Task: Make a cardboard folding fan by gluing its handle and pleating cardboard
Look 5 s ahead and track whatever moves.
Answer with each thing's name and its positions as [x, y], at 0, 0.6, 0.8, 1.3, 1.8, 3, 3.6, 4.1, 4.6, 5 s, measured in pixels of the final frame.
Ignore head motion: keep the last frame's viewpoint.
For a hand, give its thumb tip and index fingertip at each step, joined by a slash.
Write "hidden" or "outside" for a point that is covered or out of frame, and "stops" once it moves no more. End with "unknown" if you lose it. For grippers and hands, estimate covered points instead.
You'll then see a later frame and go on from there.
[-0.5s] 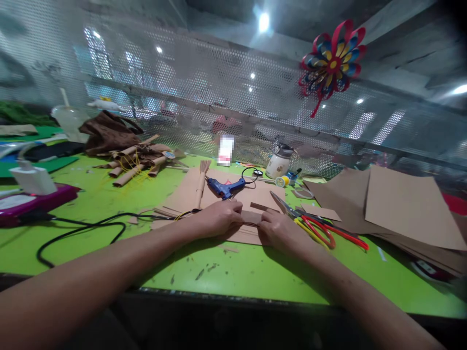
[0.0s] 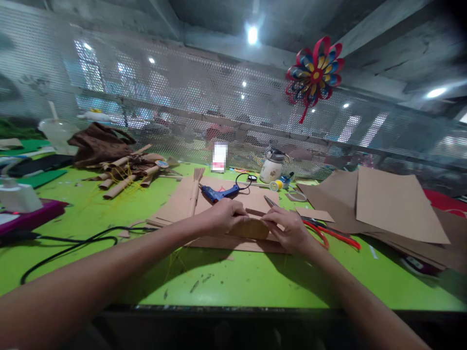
small brown cardboard piece: [252, 227] [250, 240] [247, 240] [246, 241] [248, 239] [246, 238] stops
left hand: [249, 219]/[248, 224] [246, 229]/[244, 233] [244, 229]/[242, 233] [245, 230]/[244, 233] [246, 228]/[247, 231] [242, 227]/[241, 230] [241, 226]/[242, 229] [237, 226]/[237, 230] [229, 230]/[237, 232] [225, 232]/[236, 234]
right hand: [266, 221]/[261, 225] [256, 228]/[257, 233] [254, 230]/[252, 234] [250, 229]/[249, 233] [252, 228]/[252, 231] [253, 227]/[254, 232] [251, 227]/[250, 231] [251, 228]/[250, 230] [256, 229]/[252, 233] [260, 236]/[254, 237]

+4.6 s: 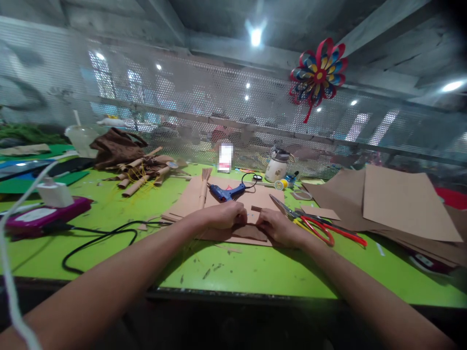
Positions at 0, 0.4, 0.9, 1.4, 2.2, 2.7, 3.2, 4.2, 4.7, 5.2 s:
small brown cardboard piece: [250, 231] [251, 232] [249, 231] [253, 225] [257, 227] [258, 228] [258, 228] [257, 222] [256, 224] [255, 226]
left hand: [236, 226]/[244, 227] [233, 227]/[243, 229] [239, 226]/[249, 220] [257, 216]/[245, 228] [255, 222]/[251, 228] [255, 223]/[255, 227] [253, 222]/[251, 228] [251, 220]/[251, 227] [251, 218]/[246, 227] [256, 221]/[246, 230]
right hand: [262, 224]/[258, 229] [266, 232]/[260, 232] [262, 234]/[259, 235] [257, 229]/[258, 222] [259, 218]/[262, 225] [261, 221]/[262, 224] [262, 222]/[265, 224] [263, 217]/[265, 221] [264, 218]/[267, 222] [261, 218]/[263, 225]

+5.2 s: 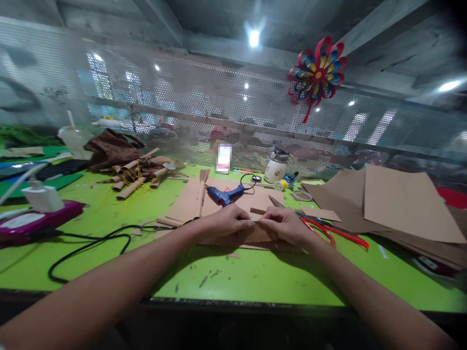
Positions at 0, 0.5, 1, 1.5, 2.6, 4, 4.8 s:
left hand: [255, 224]/[245, 234] [254, 226]/[244, 232] [249, 228]/[238, 229] [248, 224]/[243, 229] [246, 223]/[243, 228] [253, 228]/[250, 234] [247, 227]/[246, 229]
right hand: [260, 221]/[262, 227] [262, 221]/[263, 225] [260, 224]/[265, 230] [264, 222]/[267, 226] [263, 229]/[263, 230] [259, 230]/[257, 235] [261, 231]/[262, 234]

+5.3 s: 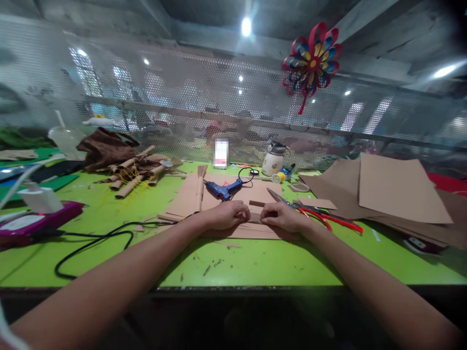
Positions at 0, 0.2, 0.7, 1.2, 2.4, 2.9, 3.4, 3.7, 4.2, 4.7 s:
left hand: [246, 218]/[248, 221] [246, 218]/[254, 220] [246, 219]/[256, 219] [248, 223]/[250, 226] [254, 219]/[247, 217] [250, 229]/[241, 226] [258, 218]/[253, 225] [259, 217]/[252, 227] [259, 216]/[250, 227] [243, 218]/[243, 220]
right hand: [263, 221]/[262, 222] [263, 220]/[261, 222] [260, 221]/[253, 223] [261, 222]/[258, 226] [261, 213]/[263, 217] [265, 213]/[262, 217] [262, 214]/[265, 222] [263, 215]/[262, 220] [263, 213]/[260, 215] [264, 208]/[271, 224]

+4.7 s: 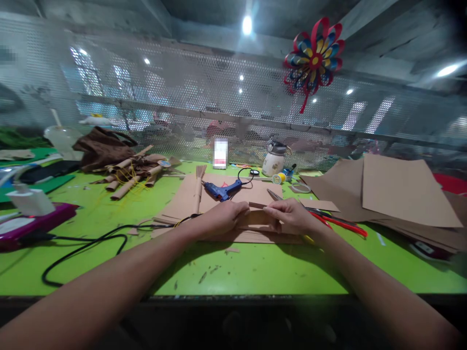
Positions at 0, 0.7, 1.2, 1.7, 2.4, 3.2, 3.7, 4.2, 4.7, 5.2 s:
small brown cardboard piece: [258, 219] [257, 221] [254, 223] [253, 226] [252, 227] [251, 226] [251, 227] [250, 224] [255, 221] [255, 214]
left hand: [242, 222]/[241, 224] [251, 218]/[244, 224] [250, 217]/[246, 226] unknown
right hand: [264, 211]/[271, 227] [267, 213]/[270, 226] [260, 218]/[259, 223] [256, 219]/[256, 223] [258, 226]/[257, 229] [263, 225]/[261, 225] [262, 228]/[261, 231] [262, 224]/[258, 227] [257, 219]/[256, 219] [259, 205]/[257, 211]

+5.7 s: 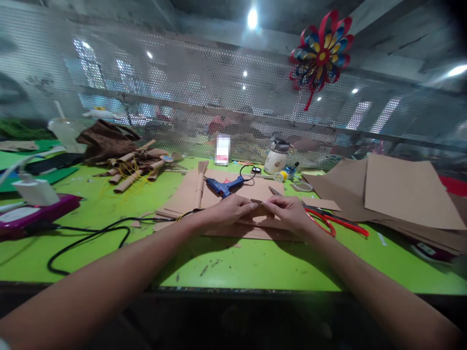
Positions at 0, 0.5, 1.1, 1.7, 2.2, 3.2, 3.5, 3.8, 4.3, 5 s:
left hand: [260, 208]/[253, 220] [260, 214]/[255, 221] [262, 212]/[259, 221] [258, 210]/[261, 218] [257, 208]/[256, 215] [261, 212]/[258, 225] [261, 212]/[251, 225] [259, 212]/[251, 225] [253, 216]/[255, 220] [254, 220]/[249, 222]

